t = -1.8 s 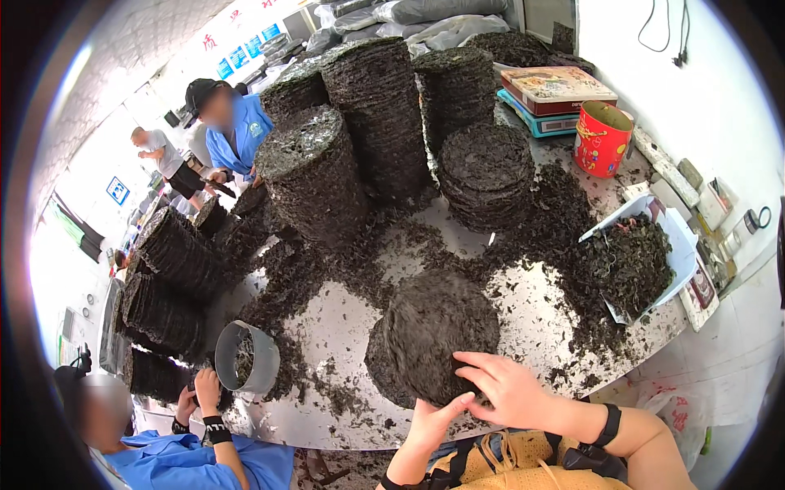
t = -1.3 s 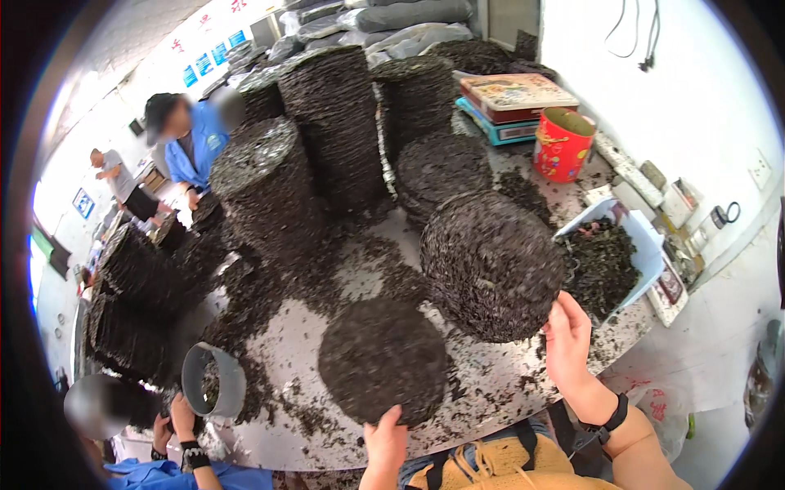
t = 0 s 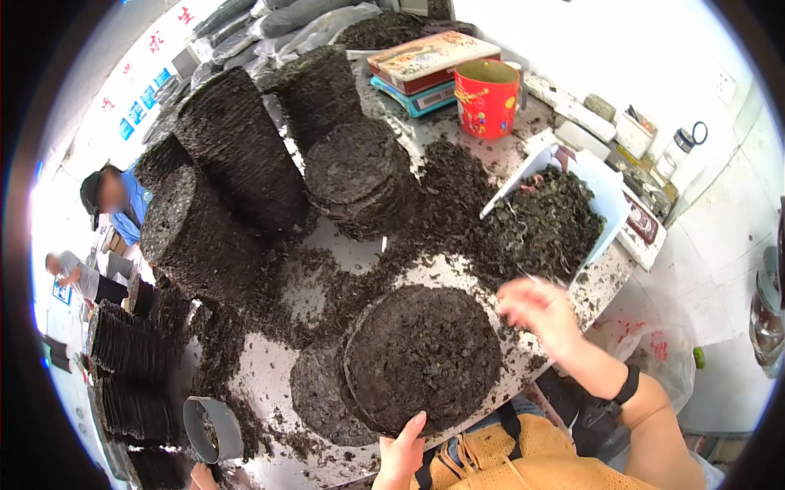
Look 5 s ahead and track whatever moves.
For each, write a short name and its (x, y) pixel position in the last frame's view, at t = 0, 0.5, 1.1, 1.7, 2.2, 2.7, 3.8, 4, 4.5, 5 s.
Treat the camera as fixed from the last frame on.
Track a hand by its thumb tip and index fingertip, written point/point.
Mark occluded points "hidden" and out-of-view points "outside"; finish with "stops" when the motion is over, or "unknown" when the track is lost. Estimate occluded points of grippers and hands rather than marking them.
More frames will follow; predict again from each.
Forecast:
right hand: (513, 301)/(508, 286) (527, 285)/(527, 279) (485, 330)/(486, 327) (502, 318)/(499, 310) (486, 329)/(484, 329) (519, 310)/(518, 312) (477, 352)/(472, 345) (456, 366)/(456, 359) (537, 258)/(527, 246) outside

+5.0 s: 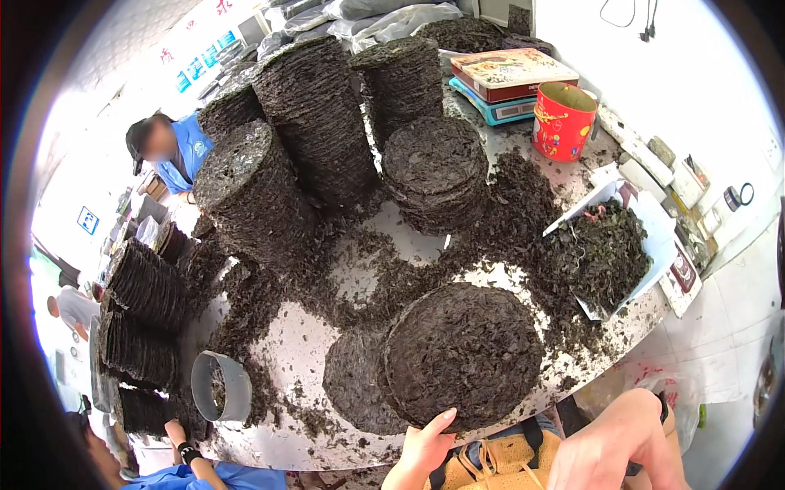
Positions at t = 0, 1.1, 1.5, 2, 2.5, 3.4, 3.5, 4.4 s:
small bunch of round seaweed sheets: (464, 355) (452, 356) (449, 352) (435, 349) (427, 366) stops
round dark seaweed sheet: hidden hidden hidden hidden hidden (562, 253) (562, 256) (520, 273)
short stack of round seaweed sheets: (434, 173) (437, 172) (439, 198) (443, 207) stops
left hand: (451, 409)/(441, 394) (429, 407)/(433, 389) (432, 406)/(435, 389) (437, 416)/(431, 382) (437, 449)/(430, 398) (426, 433)/(425, 425) (425, 433)/(425, 426) (430, 437)/(424, 420)
right hand: outside (423, 209)/(416, 167) (486, 247)/(453, 215) (465, 418)/(451, 377) (470, 447)/(449, 414) (631, 288)/(628, 270) (633, 283)/(629, 268) (587, 336)/(572, 314)

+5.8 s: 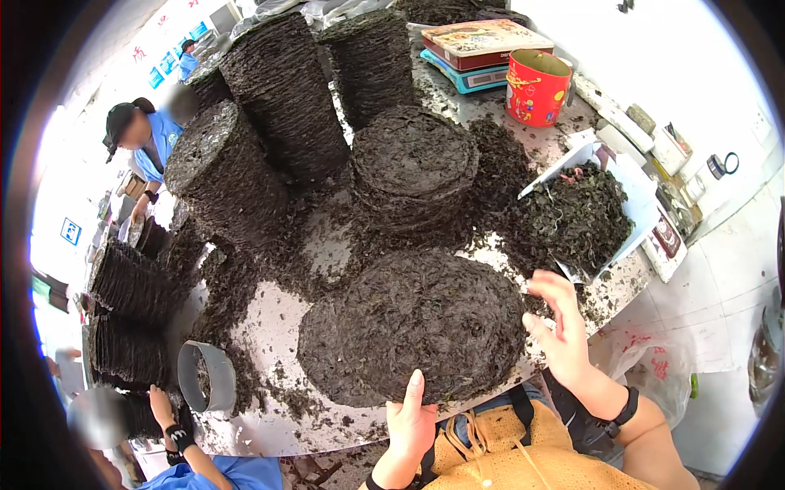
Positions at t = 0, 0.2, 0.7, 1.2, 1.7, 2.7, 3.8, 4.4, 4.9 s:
small bunch of round seaweed sheets: (432, 326) (432, 321) (443, 320) (469, 342) (488, 343) (414, 137) stops
round dark seaweed sheet: (334, 352) (334, 352) (334, 352) (334, 352) (334, 352) (334, 352) (397, 336) (425, 332) (423, 320)
left hand: (412, 374)/(411, 363) (419, 373)/(412, 358) (423, 373)/(416, 356) (436, 382)/(390, 347) (460, 379)/(422, 339) (348, 389)/(304, 374) (382, 393)/(380, 386) (420, 391)/(413, 377) (426, 389)/(413, 367)
right hand: (526, 319)/(530, 294) (489, 375)/(491, 367) (595, 249)/(587, 236) (526, 326)/(526, 286) (455, 371)/(458, 358) (430, 273)/(428, 245) (484, 316)/(475, 323) (491, 352)/(491, 344) (486, 382)/(486, 373)

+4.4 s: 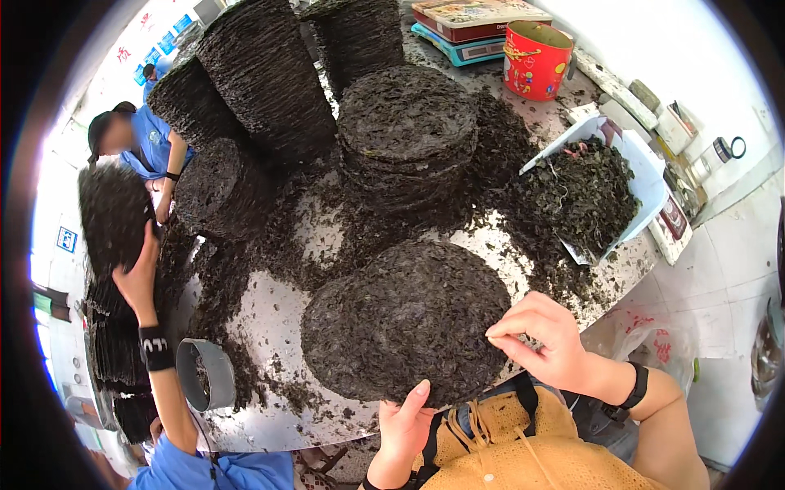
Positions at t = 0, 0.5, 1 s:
round dark seaweed sheet: (426, 323) (422, 313) (451, 314)
left hand: (421, 383)/(414, 369) (428, 382)/(413, 358) (444, 382)/(440, 364)
right hand: (497, 343)/(497, 336) (491, 373)/(491, 365) (572, 257)/(557, 239)

